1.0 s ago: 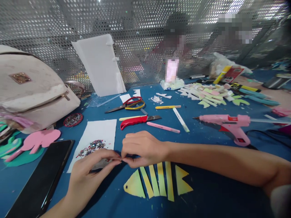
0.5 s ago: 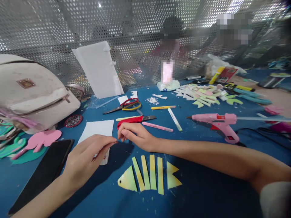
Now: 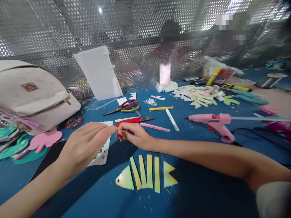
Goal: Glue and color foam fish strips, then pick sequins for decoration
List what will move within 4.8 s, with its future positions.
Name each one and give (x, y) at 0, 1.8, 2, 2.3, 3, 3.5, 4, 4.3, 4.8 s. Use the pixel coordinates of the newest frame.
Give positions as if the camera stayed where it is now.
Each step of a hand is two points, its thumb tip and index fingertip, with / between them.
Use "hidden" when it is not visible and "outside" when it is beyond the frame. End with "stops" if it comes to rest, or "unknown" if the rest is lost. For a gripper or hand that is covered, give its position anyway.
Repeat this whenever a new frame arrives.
right hand: (119, 132)/(119, 139) (119, 131)/(114, 137) (119, 131)/(113, 136) (118, 132)/(112, 137) (118, 133)/(111, 139) stops

